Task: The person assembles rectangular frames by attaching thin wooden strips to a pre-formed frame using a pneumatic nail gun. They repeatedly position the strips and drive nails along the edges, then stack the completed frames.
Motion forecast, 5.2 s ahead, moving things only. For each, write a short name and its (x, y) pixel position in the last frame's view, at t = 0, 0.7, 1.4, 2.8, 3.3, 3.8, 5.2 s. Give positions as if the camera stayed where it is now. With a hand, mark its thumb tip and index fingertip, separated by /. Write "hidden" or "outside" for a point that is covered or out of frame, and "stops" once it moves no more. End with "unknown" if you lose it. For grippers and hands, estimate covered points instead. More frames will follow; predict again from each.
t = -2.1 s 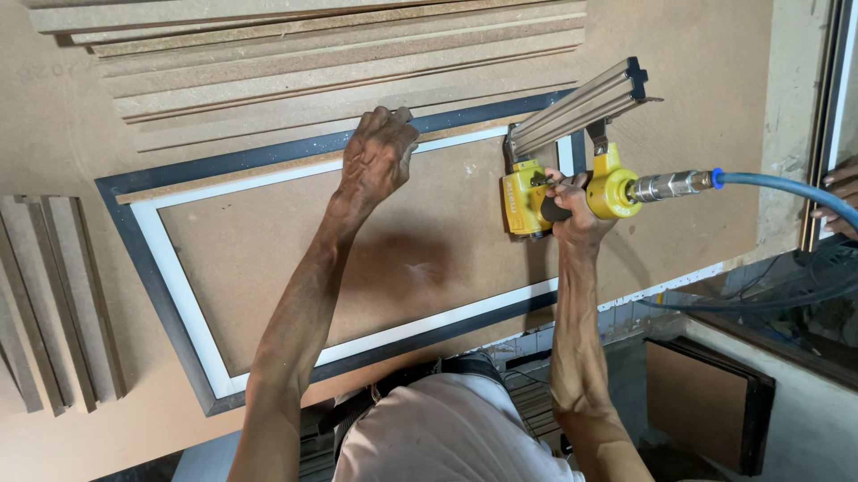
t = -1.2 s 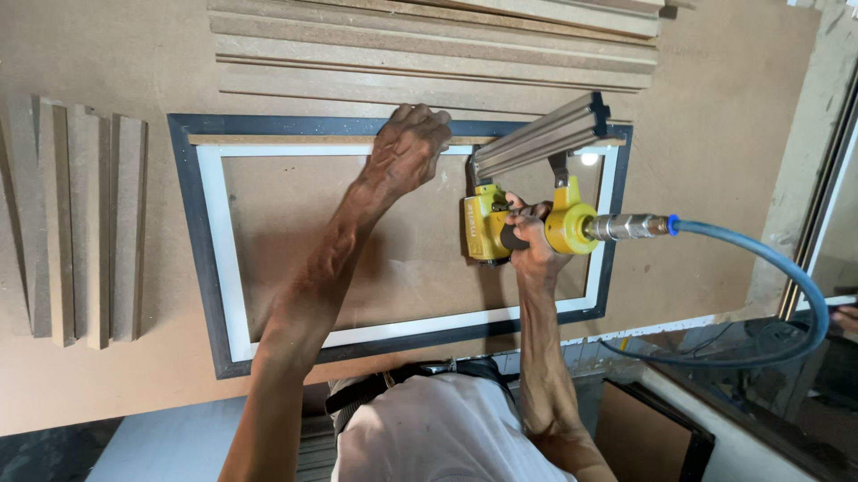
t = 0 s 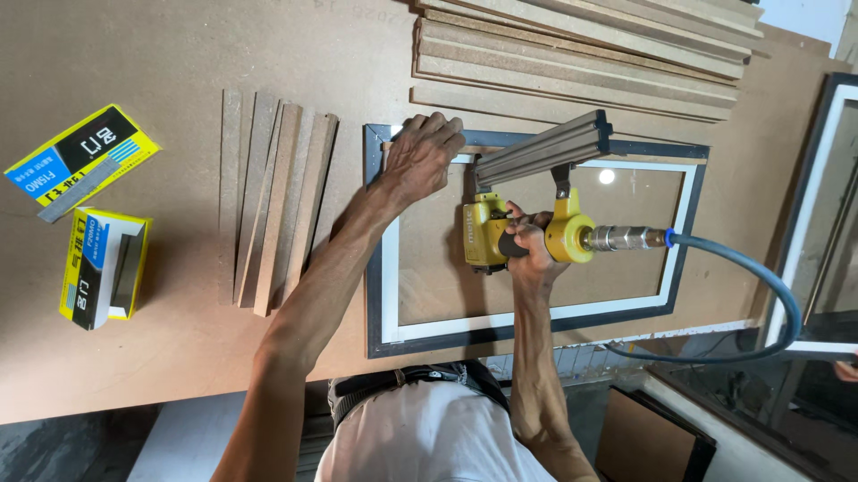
yellow pneumatic nail gun: (534, 208) (549, 211) (503, 170) (464, 115) (455, 119) (461, 137) (651, 243)
black and white rectangular frame: (530, 238) (527, 225) (527, 225) (491, 220) (489, 220) (486, 226) (513, 212)
long thin wooden strip: (543, 154) (571, 171) stops
short thin wooden strip: hidden hidden (348, 204) (369, 189) (369, 191) (366, 189) (347, 176)
left hand: (438, 154)/(455, 142) (355, 188)/(356, 165) (346, 230)/(336, 218) (365, 203)/(353, 189) (365, 203)/(357, 193) (366, 205)/(356, 193) (330, 233)/(307, 213)
right hand: (525, 226)/(538, 218) (542, 226)/(559, 215) (498, 188)/(504, 180) (484, 143)/(484, 135) (476, 150)/(479, 147) (487, 166)/(490, 164) (641, 265)/(655, 256)

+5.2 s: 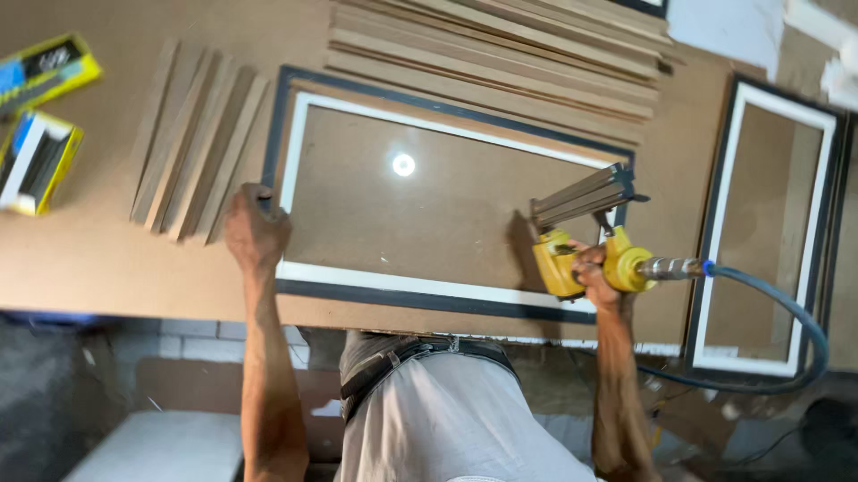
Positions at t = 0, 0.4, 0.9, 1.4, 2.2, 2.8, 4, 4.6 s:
yellow pneumatic nail gun: (590, 244) (668, 320) (670, 299) (693, 306) (690, 316) (679, 309) (656, 250) (642, 244)
black and white rectangular frame: (442, 201) (331, 157) (612, 187) (445, 249) (434, 235) (434, 235) (427, 248) (424, 253)
long thin wooden strip: (456, 120) (457, 62) (580, 266) (445, 348) (443, 341) stops
short thin wooden strip: (286, 154) (386, 186) (498, 222) (607, 257) (617, 239) stops
long thin wooden strip: hidden hidden hidden hidden (449, 161) (452, 158) (441, 161) (430, 165)
left hand: (267, 205)/(243, 180) (159, 149)/(142, 93) (717, 128)/(706, 135) (573, 187)/(597, 180) (471, 164)/(482, 154) (498, 160)/(501, 154) (513, 165)/(526, 161) (512, 172)/(522, 165)
right hand: (583, 268)/(594, 257) (657, 329)/(672, 331) (664, 307)/(684, 296) (698, 315)/(703, 319) (697, 322)/(702, 328) (677, 315)/(693, 315) (643, 272)/(660, 264) (635, 262)/(640, 262)

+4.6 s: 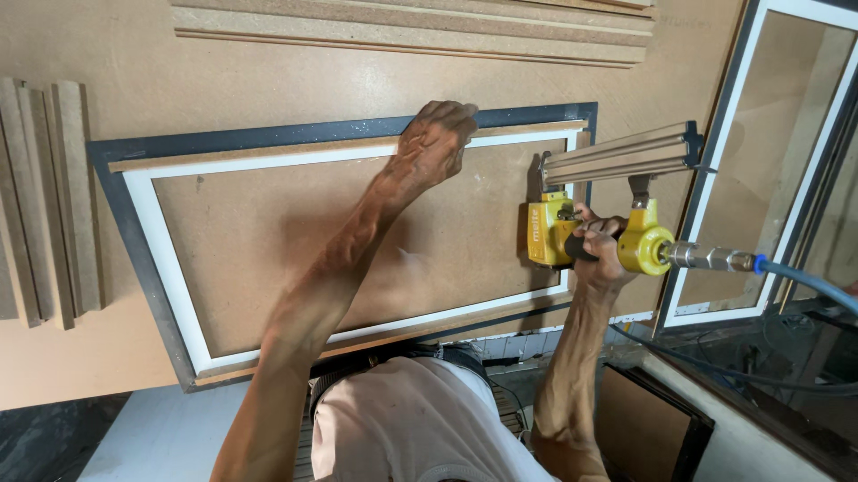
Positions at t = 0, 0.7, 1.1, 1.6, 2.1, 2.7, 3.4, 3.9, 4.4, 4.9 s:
yellow pneumatic nail gun: (606, 214) (599, 196) (595, 195) (551, 203) (502, 196) (444, 214) (360, 216) (374, 254) (465, 253) (481, 166)
black and white rectangular frame: (369, 244) (361, 245) (356, 248) (349, 250) (354, 240) (375, 241) (420, 232) (387, 232) (364, 200) (432, 155)
long thin wooden strip: (355, 143) (351, 147) (347, 150) (339, 150) (335, 144) (367, 138) (372, 141) (384, 135) stops
left hand: (458, 133)/(469, 123) (457, 135)/(462, 127) (458, 137)/(460, 134) (451, 137)/(457, 128) (390, 138)/(395, 136) (311, 144)/(316, 134) (273, 157)/(284, 141) (290, 150)/(295, 141) (351, 140)/(351, 128) (136, 197)/(109, 193)
right hand: (598, 234)/(603, 235) (589, 214)/(599, 209) (586, 214)/(596, 209) (538, 229)/(551, 221) (497, 219)/(509, 205) (431, 240)/(446, 225) (355, 241)/(365, 229) (360, 284)/(371, 274) (452, 281)/(473, 256) (479, 188)/(490, 178)

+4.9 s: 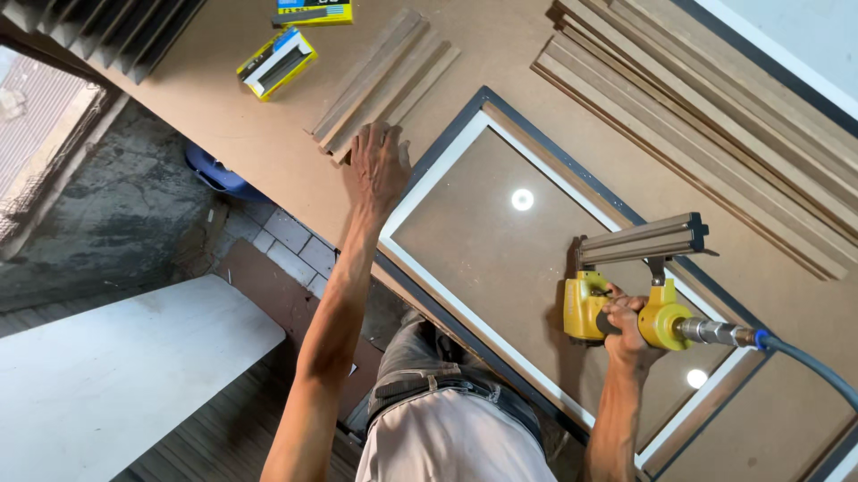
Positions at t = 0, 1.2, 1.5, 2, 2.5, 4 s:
yellow pneumatic nail gun: (630, 288) (610, 266) (596, 259) (544, 175) (508, 136) (455, 204)
black and white rectangular frame: (570, 281) (570, 281) (570, 281) (565, 280) (567, 292) (560, 260)
short thin wooden strip: (395, 107) (427, 168) (434, 165) (435, 171) (441, 177) (434, 175)
left hand: (403, 137)/(396, 124) (426, 171)/(426, 153) (429, 169)/(428, 154) (438, 180)/(434, 163) (442, 184)/(438, 172) (410, 218)/(405, 204)
right hand: (616, 306)/(633, 302) (617, 292)/(628, 294) (612, 288)/(621, 287) (575, 208)/(583, 201) (548, 177)/(549, 171) (501, 247)/(505, 246)

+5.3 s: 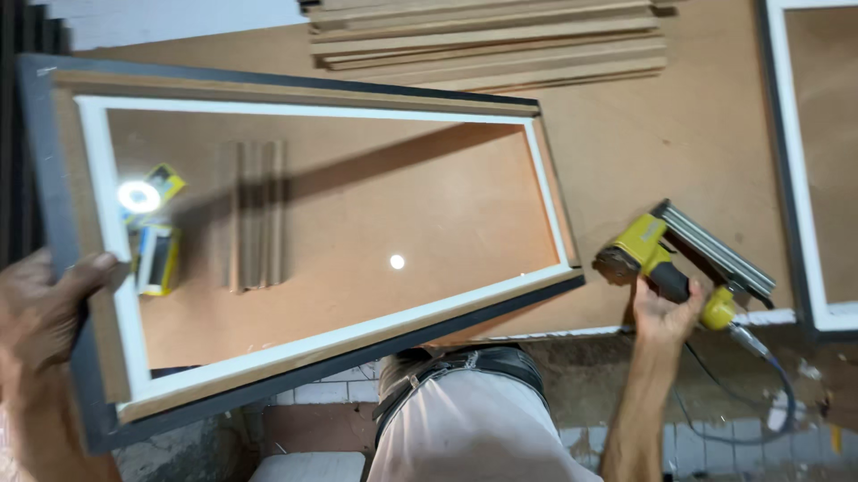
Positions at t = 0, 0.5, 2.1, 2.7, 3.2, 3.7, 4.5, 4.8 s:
yellow pneumatic nail gun: (677, 268) hidden (651, 258) stops
black and white rectangular frame: (322, 234) (101, 177) outside hidden hidden hidden hidden hidden
black and white rectangular frame: (821, 161) hidden hidden outside outside (748, 211) (374, 239) (465, 222)
long thin wooden strip: (375, 337) (242, 300) hidden hidden hidden hidden hidden hidden
short thin wooden strip: (556, 190) outside hidden hidden hidden hidden hidden hidden
long thin wooden strip: (315, 96) outside hidden hidden hidden hidden hidden hidden
short thin wooden strip: (88, 248) outside hidden hidden hidden hidden hidden hidden
left hand: (119, 268)/(113, 269) outside outside (584, 223)/(589, 213) (784, 105)/(773, 131) (477, 72)/(473, 67) (201, 343)/(194, 351) (298, 321)/(284, 319)
right hand: (683, 285)/(676, 281) (390, 187)/(387, 161) (212, 61)/(214, 41) (821, 323)/(827, 345) (838, 395)/(848, 385) (812, 434)/(828, 395) (584, 298)/(577, 263) (641, 270)/(634, 235)

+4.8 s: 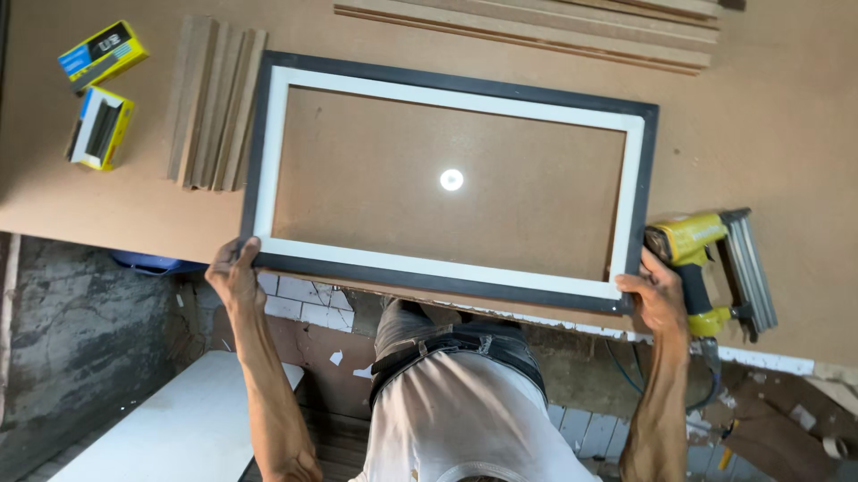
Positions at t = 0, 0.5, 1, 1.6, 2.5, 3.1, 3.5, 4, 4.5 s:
yellow pneumatic nail gun: (708, 270) (708, 270) (758, 262) (757, 211) (758, 217) (659, 199) (646, 186) (601, 186) (540, 163)
black and white rectangular frame: (449, 183) (447, 184) (447, 184) (447, 184) (447, 184) (426, 180) (420, 186) (418, 189) (413, 185)
long thin wooden strip: (520, 42) (520, 42) (514, 47) (480, 80) (455, 120) (447, 116) stops
left hand: (253, 240)/(239, 234) (373, 129)/(369, 114) (486, 52)/(487, 35) (471, 92)/(483, 80) (517, 133)/(528, 124) (529, 134)/(533, 126) (532, 137)/(534, 129) (526, 135)/(534, 129) (478, 129)/(485, 123)
right hand: (614, 280)/(620, 243) (728, 315)/(706, 300) (796, 277)/(795, 282) (751, 216)/(781, 215) (752, 226)/(782, 221) (654, 228)/(662, 228) (637, 217)/(644, 218) (594, 222)/(602, 218) (539, 201)/(550, 191)

